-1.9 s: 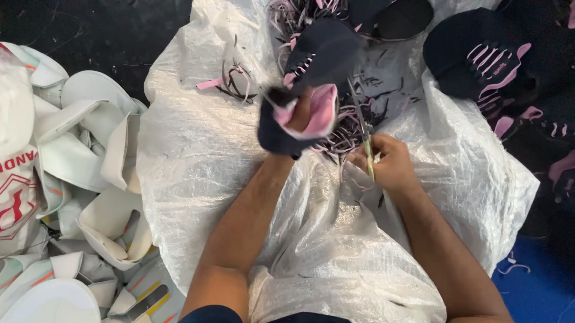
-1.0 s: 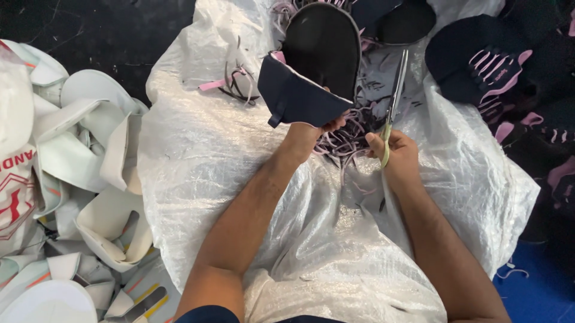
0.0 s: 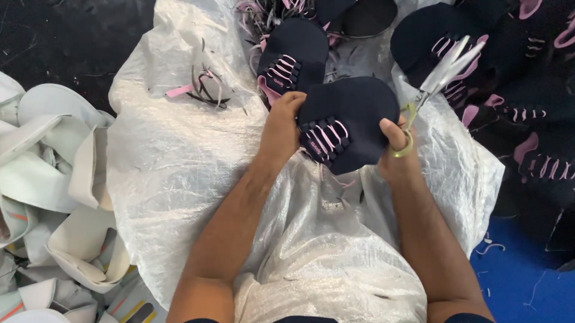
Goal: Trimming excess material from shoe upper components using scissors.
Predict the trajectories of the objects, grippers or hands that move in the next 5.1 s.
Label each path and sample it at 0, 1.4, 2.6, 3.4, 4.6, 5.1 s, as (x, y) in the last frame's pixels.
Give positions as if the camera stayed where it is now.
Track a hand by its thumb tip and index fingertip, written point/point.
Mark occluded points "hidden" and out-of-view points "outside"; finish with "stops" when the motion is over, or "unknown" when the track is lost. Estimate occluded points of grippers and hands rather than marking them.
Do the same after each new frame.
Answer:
scissors with pale green handles: (424, 96) (385, 98) (353, 136) (344, 158) (343, 138) (344, 138)
navy shoe upper with pink laces: (349, 124) (330, 110) (307, 94) (292, 114) (291, 104) (296, 103)
left hand: (299, 117)/(307, 97) (324, 109)/(300, 76) (279, 83)/(271, 70) (282, 65)/(278, 55) (293, 79)/(273, 62) (302, 84)/(282, 61)
right hand: (385, 123)/(374, 108) (359, 120)/(359, 125) (357, 153)/(343, 156) (336, 177)/(343, 179) (337, 170)/(342, 172) (333, 164)/(342, 168)

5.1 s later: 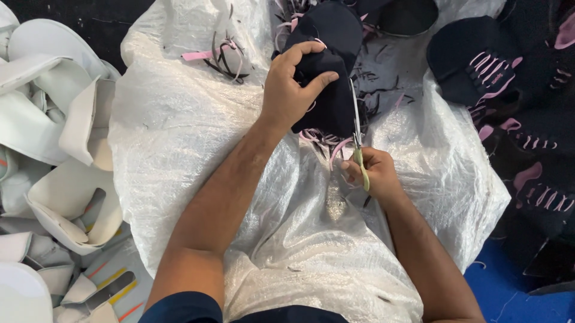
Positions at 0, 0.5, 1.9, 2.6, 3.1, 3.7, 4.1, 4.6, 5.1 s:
scissors with pale green handles: (358, 139) (356, 140) (361, 140) (363, 139) (361, 137) (359, 137) (385, 126) (379, 111) (503, 138)
navy shoe upper with pink laces: (325, 95) (322, 98) (315, 91) (316, 90) (316, 90) (314, 90) (309, 117) (346, 172) hidden
left hand: (335, 77)/(320, 48) (336, 81)/(321, 52) (303, 50)/(294, 39) (304, 48)/(295, 41) (303, 47)/(295, 41) (301, 48)/(293, 41) (293, 51)/(326, 66) (339, 90)/(338, 87) (335, 113)/(330, 102)
right hand: (342, 164)/(350, 169) (347, 166)/(350, 170) (352, 172)/(349, 167) (351, 166)/(353, 171) (349, 163)/(351, 167) (346, 164)/(353, 165) (358, 157)/(359, 143) (362, 151)/(359, 140) (474, 149)/(460, 146)

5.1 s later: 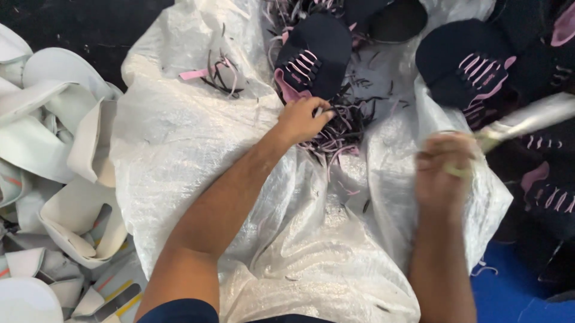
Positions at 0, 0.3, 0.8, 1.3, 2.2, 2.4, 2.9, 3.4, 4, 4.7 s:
scissors with pale green handles: (499, 131) (402, 111) (371, 121) (450, 100) (420, 103) (405, 105) (355, 127) (342, 122) stops
navy shoe upper with pink laces: (314, 57) (327, 54) (321, 55) (341, 74) (314, 72) (300, 77) (257, 41) (269, 42) (289, 39) (292, 34)
left hand: (331, 115)/(326, 105) (333, 135)/(334, 108) (289, 75)/(280, 50) (346, 147)/(350, 149) (313, 81)/(323, 88) (322, 87)/(327, 97) (294, 72)/(298, 68) (309, 77)/(311, 67) (318, 82)/(320, 71) (312, 78)/(314, 67)
right hand: (469, 144)/(456, 141) (378, 133)/(378, 139) (357, 143)/(362, 142) (407, 123)/(393, 109) (393, 120)/(391, 119) (372, 126)/(378, 128) (340, 148)/(354, 135) (335, 151)/(354, 146) (347, 144)/(358, 142) (342, 148)/(356, 148)

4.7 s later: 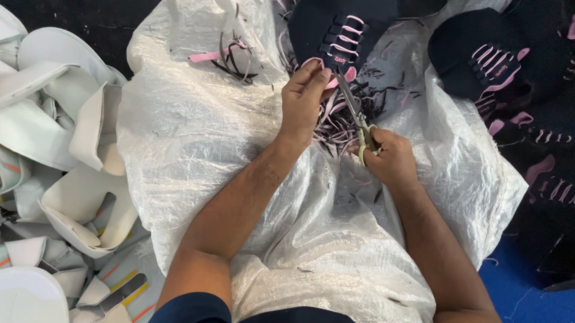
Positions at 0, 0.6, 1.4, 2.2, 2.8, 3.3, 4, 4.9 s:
scissors with pale green handles: (358, 118) (360, 116) (364, 112) (370, 108) (360, 114) (363, 113) (364, 114) (357, 119)
navy shoe upper with pink laces: (341, 31) (342, 31) (349, 36) (331, 26) (336, 38) (335, 39) (337, 40) (352, 53)
left hand: (325, 72)/(327, 61) (326, 72)/(329, 60) (334, 80)/(333, 67) (324, 70)/(321, 53) (316, 67)/(311, 53) (317, 66)/(311, 52) (322, 69)/(315, 55) (319, 63)/(314, 43)
right hand: (353, 146)/(368, 146) (356, 145)/(368, 144) (370, 141)/(377, 140) (363, 136)/(384, 127) (369, 140)/(377, 130) (368, 140)/(376, 129) (369, 141)/(377, 138) (365, 144)/(376, 133)

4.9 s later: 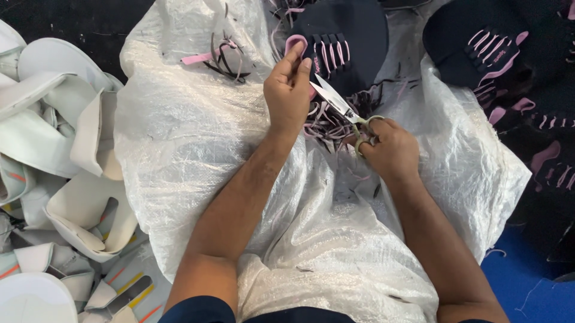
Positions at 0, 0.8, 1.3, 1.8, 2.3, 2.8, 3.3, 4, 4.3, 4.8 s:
scissors with pale green handles: (350, 115) (352, 115) (352, 115) (352, 115) (356, 113) (361, 109) (359, 111) (359, 113) stops
navy shoe upper with pink laces: (340, 48) (343, 62) (337, 56) (336, 65) (345, 40) (354, 46) (345, 39) (341, 38) stops
left hand: (308, 60)/(301, 41) (311, 64)/(305, 47) (308, 60)/(305, 46) (310, 60)/(308, 48) (314, 67)/(307, 48) (328, 78)/(325, 62) (325, 78)/(327, 68) (316, 68)/(326, 79) (314, 68)/(322, 78) (333, 80)/(333, 76)
right hand: (360, 139)/(370, 127) (363, 139)/(371, 126) (362, 139)/(371, 127) (361, 138)/(370, 129) (345, 143)/(376, 141) (346, 137)/(375, 139) (346, 137)/(375, 140) (346, 139)/(375, 142) stops

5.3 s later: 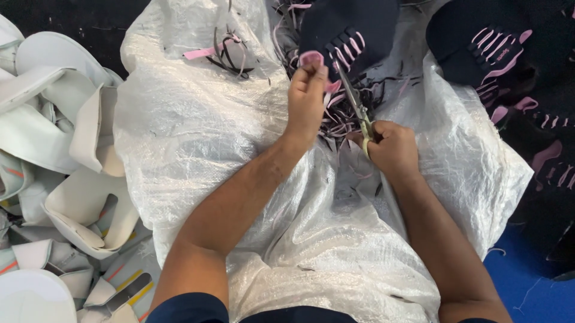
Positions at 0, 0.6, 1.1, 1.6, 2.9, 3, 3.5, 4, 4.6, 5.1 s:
scissors with pale green handles: (361, 115) (372, 106) (378, 98) (371, 100) (383, 102) (378, 99) (417, 95) (435, 90) (362, 108) (364, 105)
navy shoe upper with pink laces: (349, 39) (353, 74) (352, 79) (361, 55) (352, 35) (338, 37) (363, 112) (367, 81) (347, 67) (344, 77)
left hand: (323, 68)/(327, 68) (354, 112)/(345, 87) (348, 119)/(328, 71) (336, 73)/(335, 86) (325, 65)/(335, 65) (320, 66)/(326, 57) (295, 71)/(342, 65) (347, 81)/(330, 43) (324, 64)/(314, 32) (330, 67)/(322, 35)
right hand: (350, 137)/(368, 138) (356, 131)/(378, 137) (361, 124)/(376, 128) (355, 127)/(376, 133) (364, 124)/(381, 130) (358, 126)/(373, 132) (439, 117)/(378, 112) (401, 111)/(401, 107) (359, 136)/(374, 134) (367, 129)/(377, 126)

